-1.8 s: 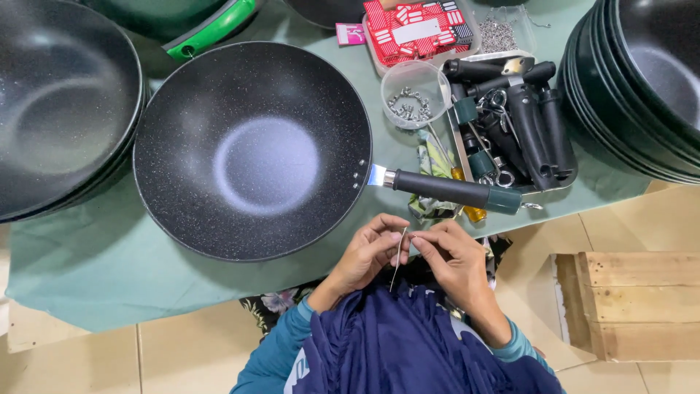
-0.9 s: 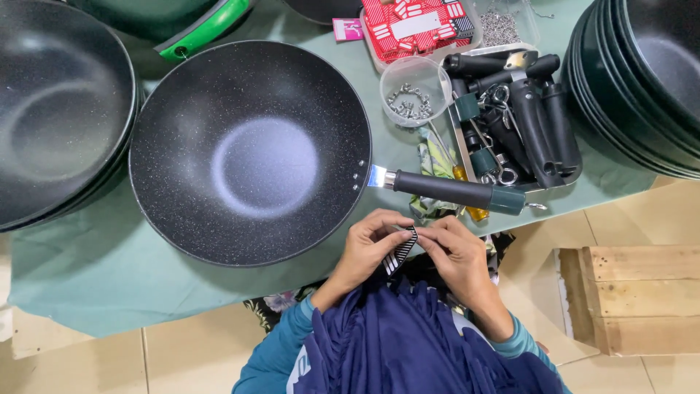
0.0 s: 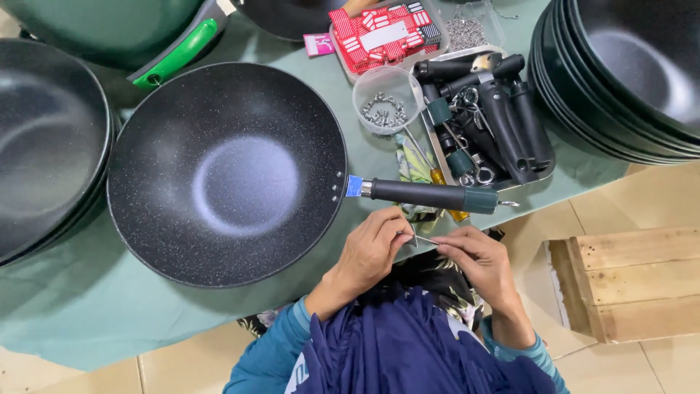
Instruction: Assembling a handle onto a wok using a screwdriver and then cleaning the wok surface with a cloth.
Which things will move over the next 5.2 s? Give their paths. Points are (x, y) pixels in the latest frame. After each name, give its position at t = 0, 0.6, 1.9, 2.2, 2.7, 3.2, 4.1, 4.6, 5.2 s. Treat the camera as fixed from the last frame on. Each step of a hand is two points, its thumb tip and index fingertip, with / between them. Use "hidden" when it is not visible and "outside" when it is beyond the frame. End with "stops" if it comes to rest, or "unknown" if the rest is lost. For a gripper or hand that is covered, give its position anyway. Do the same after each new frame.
left hand: (409, 232)/(408, 228) (483, 230)/(476, 222) (496, 233)/(496, 222) (490, 230)/(497, 218) (490, 221)/(494, 210) (477, 224)/(478, 216) (499, 220)/(498, 210) (498, 222)/(501, 214) (501, 213)/(503, 209)
right hand: (438, 245)/(433, 238) (504, 213)/(508, 201) (508, 216)/(524, 178) (494, 220)/(518, 180) (495, 210)/(535, 181) (511, 214)/(518, 212) (494, 224)/(529, 207) (498, 218)/(542, 212) (494, 218)/(542, 210)

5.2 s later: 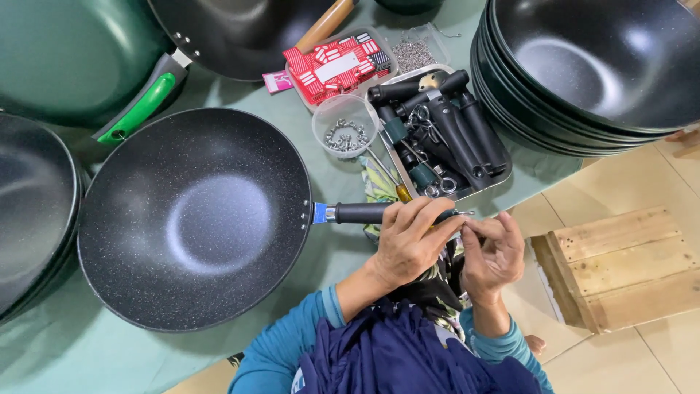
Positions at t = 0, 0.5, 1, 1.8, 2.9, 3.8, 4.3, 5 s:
left hand: (461, 221)/(462, 217) (461, 218)/(464, 215) (456, 218)/(464, 217) (463, 217)/(464, 217) (454, 222)/(455, 218) (454, 220)/(448, 221) (454, 220)/(450, 220) (458, 219)/(453, 217)
right hand: (463, 224)/(504, 212) (466, 221)/(512, 192) (467, 223)/(508, 187) (468, 226)/(487, 210) (471, 221)/(471, 218) (467, 221)/(486, 219) (465, 221)/(479, 222) (464, 221)/(484, 218)

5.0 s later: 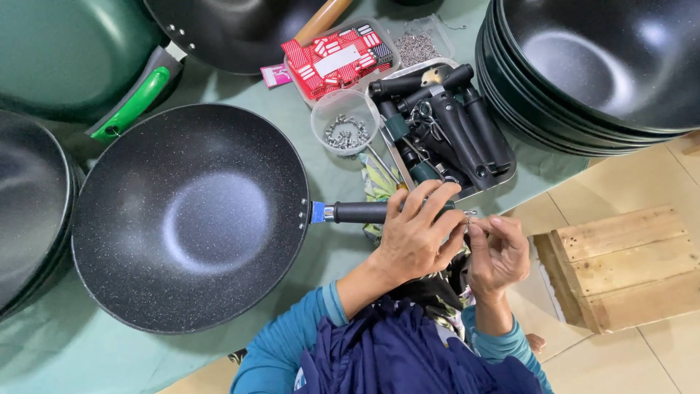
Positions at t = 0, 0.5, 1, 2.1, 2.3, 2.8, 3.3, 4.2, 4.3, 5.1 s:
green patterned cloth: (377, 185) (377, 185) (377, 185) (377, 185) (377, 185) (377, 185) (376, 190) (402, 196) (392, 197) (416, 205)
left hand: (464, 220)/(458, 218) (464, 220)/(458, 219) (464, 219)/(456, 219) (464, 219)/(457, 218) (462, 219)/(456, 215) (380, 249)/(387, 242) (373, 236)/(375, 218) (338, 219)/(355, 211) (341, 218)/(355, 207) (337, 217)/(356, 218)
right hand: (469, 221)/(490, 218) (468, 220)/(483, 225) (467, 220)/(478, 227) (466, 225)/(484, 222) (463, 228)/(491, 218) (415, 257)/(400, 257) (385, 231)/(389, 223) (442, 232)/(418, 222) (420, 233)/(403, 222) (408, 202)/(376, 163)

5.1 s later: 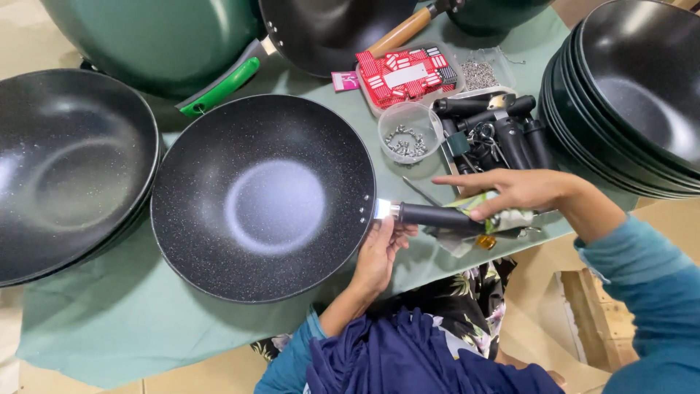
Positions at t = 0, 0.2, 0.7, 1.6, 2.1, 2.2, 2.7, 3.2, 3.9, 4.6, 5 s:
black speckled wok with black handle: (264, 198) (264, 197) (273, 189) (272, 191) (269, 189) (270, 187) (272, 180) stops
green patterned cloth: (483, 213) (431, 218) (483, 230) (441, 196) (478, 206) (502, 221) (431, 211) (490, 223) (468, 202) (445, 199) (437, 208)
left hand: (387, 219)/(404, 223) (387, 216)/(396, 214) (393, 227)/(401, 211) (395, 216)/(405, 216) (393, 215)/(403, 202) (394, 219)/(398, 207) (388, 205)/(397, 202) (397, 213)/(401, 208) (391, 218)/(394, 212) (386, 226)/(392, 206) (390, 219)/(391, 204)
right hand: (470, 211)/(437, 173) (415, 211)/(389, 176) (492, 260)/(472, 210) (452, 224)/(434, 201) (497, 246)/(470, 202) (498, 243)/(474, 205) (414, 215)/(392, 196) (480, 242)/(452, 208) (474, 232)/(457, 208) (456, 236)/(436, 215) (454, 242)/(425, 203)

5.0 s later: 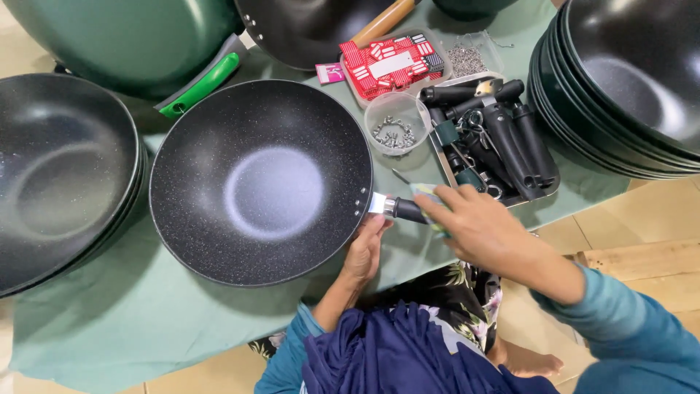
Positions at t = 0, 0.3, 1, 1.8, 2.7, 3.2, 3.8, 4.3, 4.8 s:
green patterned cloth: (429, 204) (395, 200) (422, 216) (426, 194) (461, 220) (480, 226) (386, 185) (496, 227) (413, 216)
right hand: (449, 236)/(417, 198) (415, 225)/(386, 192) (407, 234)/(389, 201) (436, 221)/(409, 196) (455, 224)/(423, 203) (469, 247)/(438, 203) (388, 214)/(361, 194) (481, 243)/(447, 201) (404, 233)/(385, 191)

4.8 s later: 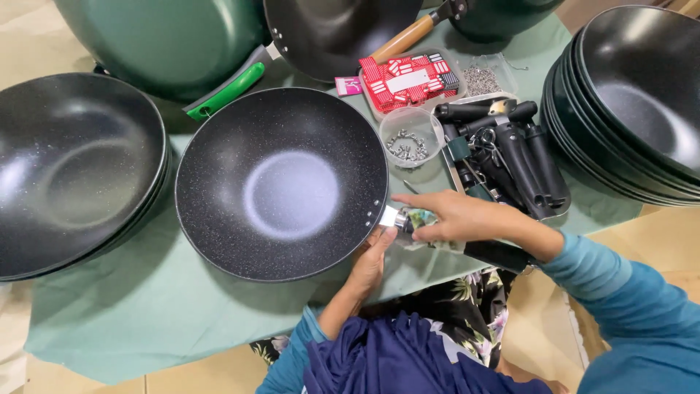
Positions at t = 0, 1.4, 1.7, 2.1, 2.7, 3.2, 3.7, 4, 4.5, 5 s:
black speckled wok with black handle: (282, 184) (286, 180) (286, 185) (290, 188) (304, 170) (320, 191) stops
black and white striped tag: hidden hidden hidden outside outside (172, 357) (65, 299) (95, 279) (92, 276) (87, 283)
green patterned cloth: (422, 225) (459, 261) (397, 214) (285, 236) (340, 177) (340, 228) (284, 189) (354, 230) (282, 195) (264, 246)
left hand: (395, 222)/(391, 204) (386, 241)/(391, 236) (375, 254)/(382, 251) (349, 274)/(360, 268) (240, 300)/(263, 272) (182, 280)/(189, 261) (165, 252)/(183, 243) (171, 242)/(178, 241) (171, 243)/(178, 241) (179, 239)/(177, 239)
right hand: (413, 241)/(395, 200) (454, 279)/(411, 243) (398, 234)/(365, 195) (291, 263)/(282, 244) (343, 198)/(332, 189) (365, 241)/(345, 241) (320, 212)/(280, 204) (371, 223)/(353, 243) (306, 198)/(275, 203) (282, 238)/(251, 256)

